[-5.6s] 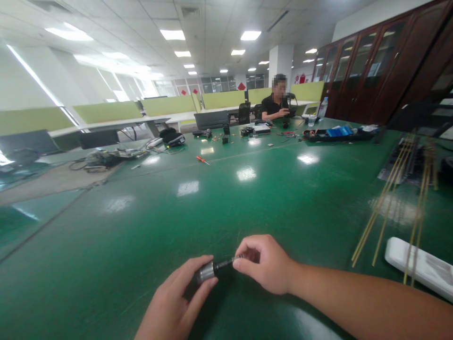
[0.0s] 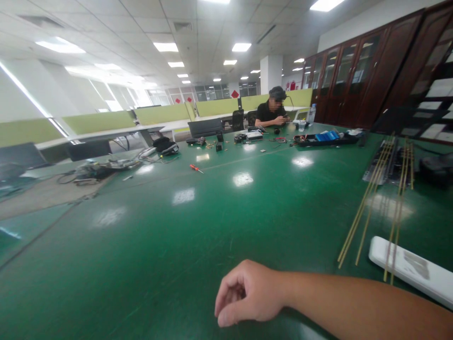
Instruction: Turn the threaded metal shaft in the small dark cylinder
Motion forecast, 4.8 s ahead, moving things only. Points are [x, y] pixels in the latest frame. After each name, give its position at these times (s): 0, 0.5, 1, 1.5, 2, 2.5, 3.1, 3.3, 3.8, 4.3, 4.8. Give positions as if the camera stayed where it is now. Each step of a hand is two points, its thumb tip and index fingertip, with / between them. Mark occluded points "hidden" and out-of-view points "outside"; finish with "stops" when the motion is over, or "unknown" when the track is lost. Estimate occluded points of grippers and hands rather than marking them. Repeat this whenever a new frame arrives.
small dark metal cylinder with threaded shaft: hidden hidden [196, 275] [216, 270] [221, 276] stops
right hand: [217, 339]/[216, 322] [217, 338]/[216, 321] [227, 291]/[218, 265] [233, 286]/[223, 266] [232, 284]/[225, 275] [230, 285]/[226, 278] [228, 286]/[227, 279] stops

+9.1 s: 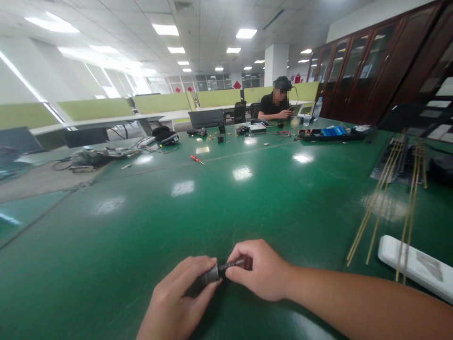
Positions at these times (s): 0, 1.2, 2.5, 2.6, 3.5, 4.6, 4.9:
right hand: [228, 276]/[229, 274] [229, 272]/[230, 272] [229, 270]/[230, 270] [229, 270]/[231, 270] [231, 268]/[231, 269] stops

